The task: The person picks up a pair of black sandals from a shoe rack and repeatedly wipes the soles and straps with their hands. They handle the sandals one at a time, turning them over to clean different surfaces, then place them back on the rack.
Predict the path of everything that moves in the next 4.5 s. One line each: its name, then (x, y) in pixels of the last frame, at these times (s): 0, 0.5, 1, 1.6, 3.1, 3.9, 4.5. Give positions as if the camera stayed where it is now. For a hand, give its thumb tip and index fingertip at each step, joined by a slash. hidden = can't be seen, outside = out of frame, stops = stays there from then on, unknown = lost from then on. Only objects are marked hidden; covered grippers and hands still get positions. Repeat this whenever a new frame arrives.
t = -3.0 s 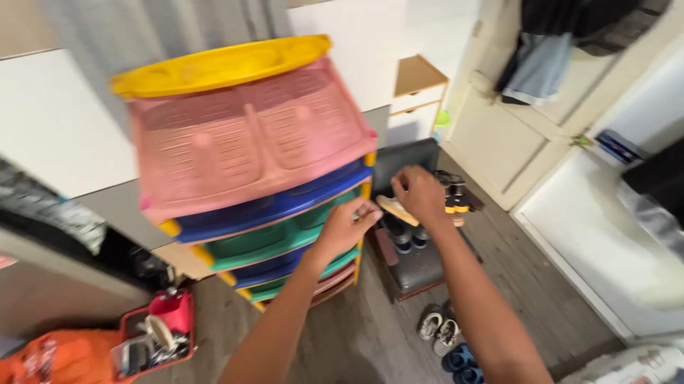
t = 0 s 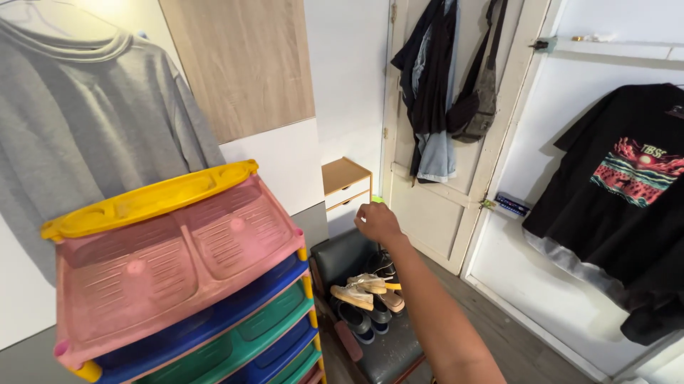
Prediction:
black strappy heeled sandal: hidden hidden hidden hidden (382, 256) (366, 214) (317, 164)
black strappy heeled sandal: hidden hidden hidden hidden (373, 261) (384, 232) (295, 177)
right hand: (355, 219)/(360, 218) (349, 218)/(353, 218) (354, 212)/(359, 213) (343, 231)/(347, 225) (378, 259)/(388, 259) (382, 235)/(383, 233) (331, 223)/(332, 213)

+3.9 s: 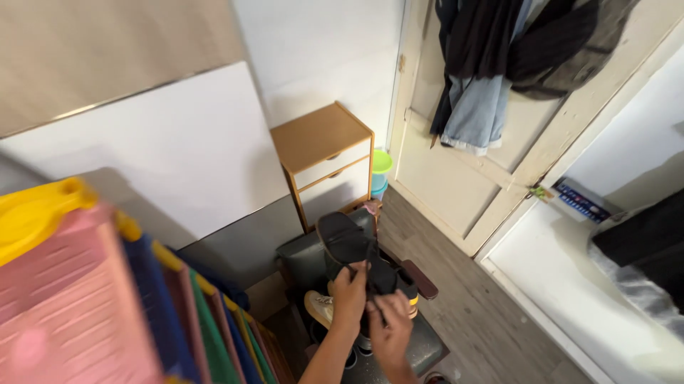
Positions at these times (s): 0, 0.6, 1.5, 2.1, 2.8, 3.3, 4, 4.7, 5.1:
black strappy heeled sandal: (351, 251) outside outside outside outside outside outside outside outside
black strappy heeled sandal: (379, 275) outside outside outside outside outside stops
left hand: (368, 264)/(371, 265) outside outside outside outside outside outside outside outside
right hand: (373, 303)/(376, 297) outside outside outside outside outside outside outside outside

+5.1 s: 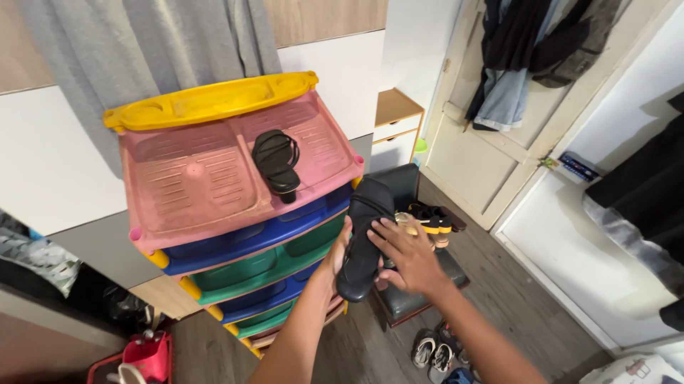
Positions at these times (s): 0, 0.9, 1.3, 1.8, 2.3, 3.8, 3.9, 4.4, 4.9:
black strappy heeled sandal: (363, 238) (367, 264) (365, 266) (372, 250) (377, 249) (356, 228) (359, 232) (373, 232) (361, 243)
left hand: (345, 218)/(379, 245) (356, 234)/(386, 270) (361, 240)/(380, 269) (360, 236)/(385, 268) (361, 239)/(370, 236) (339, 216)/(368, 232) (341, 216)/(371, 236) (373, 235)/(370, 218) (368, 242)/(353, 210)
right hand: (377, 280)/(370, 237) (395, 276)/(385, 228) (393, 259)/(392, 208) (400, 270)/(392, 243) (367, 250)/(372, 214) (385, 256)/(382, 248) (407, 241)/(401, 242) (373, 237)/(380, 216) (361, 227)/(370, 215)

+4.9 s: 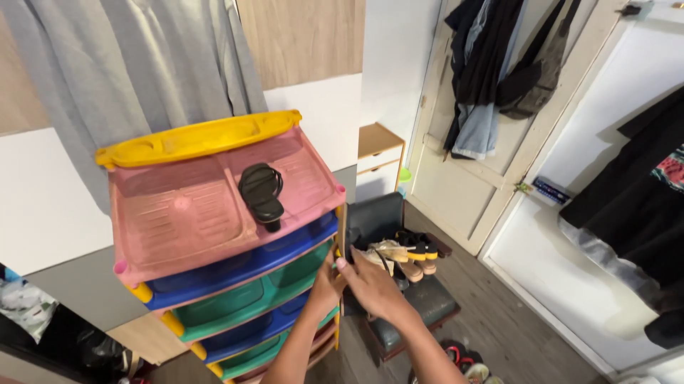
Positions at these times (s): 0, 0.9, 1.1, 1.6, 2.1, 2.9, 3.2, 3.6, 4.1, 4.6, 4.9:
black strappy heeled sandal: (347, 272) (340, 270) (346, 291) (342, 281) (337, 289) (342, 268) (344, 269) (323, 246) (362, 232) (347, 233) (379, 251)
left hand: (354, 270)/(339, 240) (326, 261)/(356, 277) (337, 265)/(364, 288) (331, 267)/(357, 287) (329, 274)/(356, 288) (329, 257)/(358, 278) (330, 259)/(358, 273) (310, 247)/(329, 243) (353, 244)/(358, 231) (332, 230)/(355, 234) (365, 249)/(372, 242)
right hand: (345, 255)/(355, 244) (380, 249)/(382, 238) (366, 284)/(359, 234) (374, 263)/(377, 226) (375, 309)/(362, 272) (359, 326)/(355, 280) (362, 306)/(365, 267) (360, 320)/(371, 285) (358, 270)/(366, 237) (413, 309)/(413, 311) (367, 271)/(371, 236)

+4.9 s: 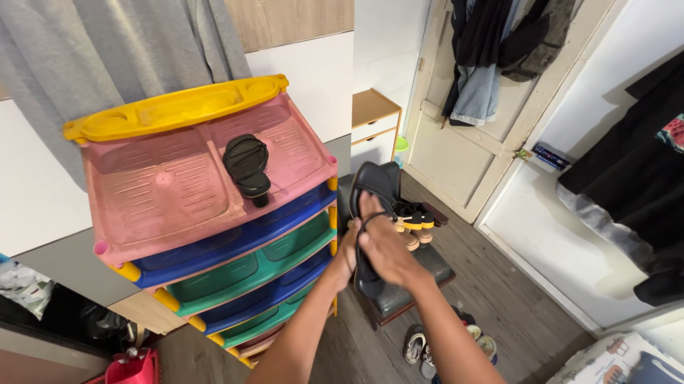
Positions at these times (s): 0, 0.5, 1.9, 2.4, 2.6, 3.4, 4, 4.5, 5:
black strappy heeled sandal: (371, 224) (356, 246) (339, 262) (324, 228) (321, 230) (316, 216) (315, 219) (311, 218) (322, 220)
left hand: (357, 222)/(364, 215) (336, 233)/(363, 239) (295, 232)/(344, 245) (324, 219)/(337, 214) (306, 215)/(325, 212) (306, 208)/(324, 206) (305, 212)/(326, 207) (311, 211)/(326, 207) (320, 215)/(339, 209)
right hand: (357, 246)/(362, 209) (331, 247)/(342, 208) (373, 288)/(353, 244) (347, 286)/(354, 242) (370, 285)/(386, 243) (380, 260)/(387, 237) (362, 268)/(369, 239) (354, 276)/(360, 233) (348, 267)/(356, 218)

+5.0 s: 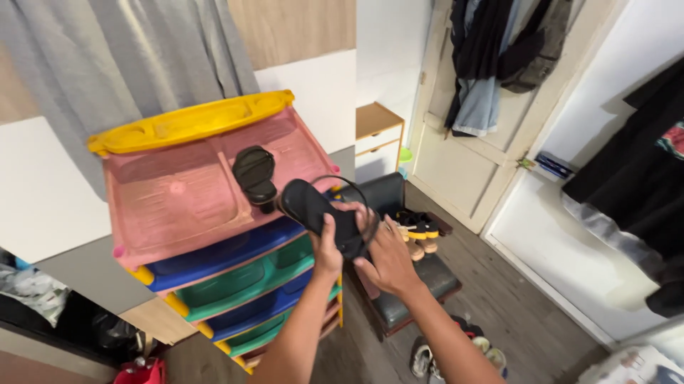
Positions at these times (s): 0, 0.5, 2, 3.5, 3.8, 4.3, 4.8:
black strappy heeled sandal: (326, 218) (312, 209) (343, 240) (341, 275) (346, 270) (357, 282) (355, 253)
left hand: (324, 213)/(343, 208) (310, 204)/(323, 198) (316, 200)/(361, 219) (332, 227)/(361, 252) (337, 230)/(362, 254) (352, 235)/(362, 248) (339, 225)/(355, 236)
right hand: (351, 263)/(359, 216) (356, 252)/(360, 215) (375, 279)/(365, 244) (380, 227)/(363, 204) (378, 222)/(383, 191) (341, 225)/(365, 196) (338, 252)/(357, 219)

